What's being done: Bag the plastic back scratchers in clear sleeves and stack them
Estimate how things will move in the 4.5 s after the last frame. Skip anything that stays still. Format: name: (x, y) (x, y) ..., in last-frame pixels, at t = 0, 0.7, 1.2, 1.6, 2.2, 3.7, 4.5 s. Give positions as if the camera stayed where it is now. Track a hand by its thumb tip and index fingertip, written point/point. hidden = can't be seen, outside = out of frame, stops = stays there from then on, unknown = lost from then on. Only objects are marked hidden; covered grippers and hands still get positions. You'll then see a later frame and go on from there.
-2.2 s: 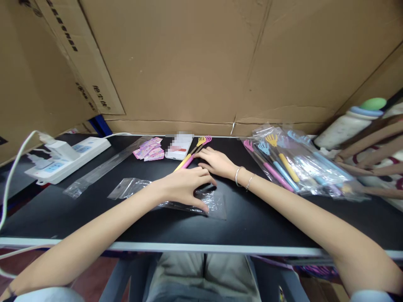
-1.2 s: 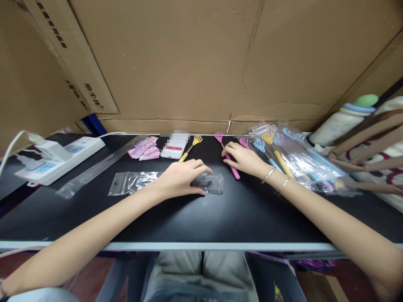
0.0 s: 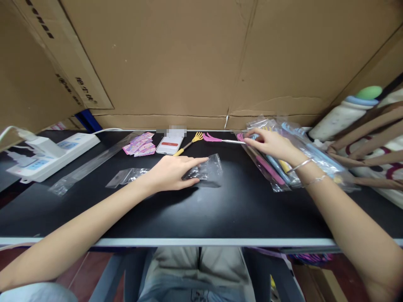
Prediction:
pink back scratcher: (234, 142) (243, 154) (239, 155) (234, 160) (239, 154) stops
clear plastic sleeve: (165, 174) (166, 163) (169, 164) (167, 171) (166, 169) (163, 161) (163, 163)
left hand: (198, 179)/(207, 159) (195, 162)/(202, 136) (197, 166)/(207, 142) (200, 172)/(210, 150) (194, 171)/(197, 152) stops
right hand: (243, 140)/(246, 140) (256, 152)/(265, 156) (251, 155)/(257, 158) (245, 159)/(250, 159) (250, 154)/(255, 154) (249, 157)/(251, 156) (248, 155)/(250, 156)

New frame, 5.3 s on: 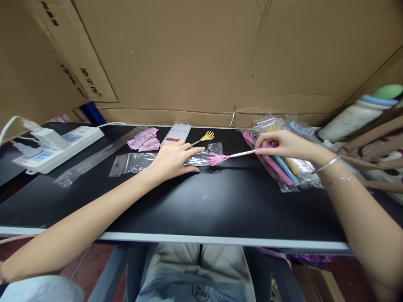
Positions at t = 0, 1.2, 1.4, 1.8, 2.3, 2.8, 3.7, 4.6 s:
pink back scratcher: (243, 154) (242, 155) (240, 156) (229, 158) (208, 165) (218, 156) (219, 157) (215, 158)
clear plastic sleeve: (166, 160) (171, 158) (171, 159) (172, 161) (172, 162) (184, 155) (198, 159) (198, 159)
left hand: (199, 168)/(203, 148) (201, 169)/(207, 151) (202, 170)/(208, 152) (204, 170)/(207, 153) (204, 167)/(207, 152) (201, 168)/(202, 140) (199, 167)/(201, 152) (196, 164)/(200, 154)
right hand: (255, 153)/(257, 153) (256, 154)/(257, 155) (252, 155)/(254, 156) (242, 155)/(245, 155) (225, 168)/(222, 166) (234, 159)/(231, 158) (237, 161)/(236, 157) (239, 163)/(240, 161)

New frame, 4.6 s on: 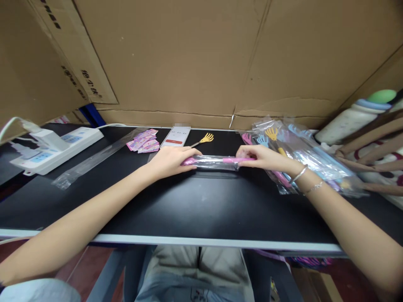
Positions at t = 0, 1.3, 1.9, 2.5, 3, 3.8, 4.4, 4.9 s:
pink back scratcher: (214, 160) (203, 161) (201, 159) (202, 162) (205, 167) (239, 134) (218, 157) (214, 156)
clear plastic sleeve: (198, 161) (199, 162) (198, 159) (200, 162) (201, 168) (240, 131) (215, 160) (210, 158)
left hand: (196, 166)/(199, 156) (195, 167)/(199, 157) (194, 164)/(196, 156) (202, 169)/(201, 158) (209, 171)/(208, 165) (230, 140)/(228, 137) (216, 154)/(218, 148) (211, 171)/(209, 165)
right hand: (238, 165)/(239, 163) (243, 163)/(241, 159) (240, 160)/(234, 157) (235, 151)/(240, 152) (241, 145)/(245, 146) (273, 132)/(272, 118) (223, 181)/(213, 180) (215, 183)/(215, 187)

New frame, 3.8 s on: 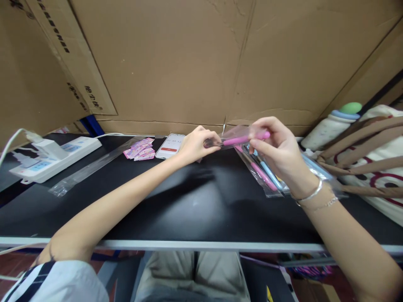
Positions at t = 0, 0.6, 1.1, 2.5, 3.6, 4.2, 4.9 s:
pink back scratcher: (225, 142) (209, 163) (205, 162) (200, 164) stops
clear plastic sleeve: (225, 139) (206, 166) (202, 164) stops
left hand: (219, 147)/(218, 144) (208, 160)/(210, 154) (203, 176)/(201, 171) (205, 178)/(203, 174) (204, 187)/(204, 175) (201, 190)/(202, 189) (203, 187)/(200, 188)
right hand: (249, 140)/(249, 129) (213, 186)/(204, 185) (206, 187)/(206, 192) (204, 192)/(210, 200) (204, 191)/(208, 192) (207, 192)/(207, 192) (206, 184)/(208, 188)

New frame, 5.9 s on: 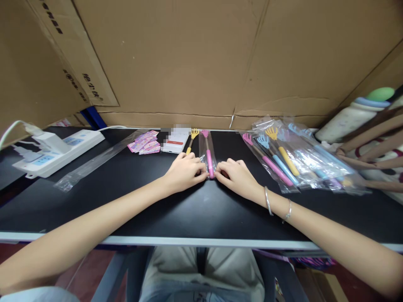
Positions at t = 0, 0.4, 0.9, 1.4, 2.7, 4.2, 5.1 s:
pink back scratcher: (208, 154) (208, 153) (208, 153) (209, 153) hidden (215, 168) (215, 171)
clear plastic sleeve: (208, 154) (208, 154) (208, 154) (209, 154) hidden (217, 170) (217, 172)
left hand: (209, 173)/(202, 176) (208, 173)/(200, 176) (207, 173)/(202, 174) (203, 171)/(202, 167) (199, 168)/(204, 164) (207, 169)/(211, 163) (205, 169)/(206, 167)
right hand: (214, 172)/(218, 178) (214, 173)/(219, 179) (215, 174)/(218, 176) (219, 172)/(222, 168) unknown

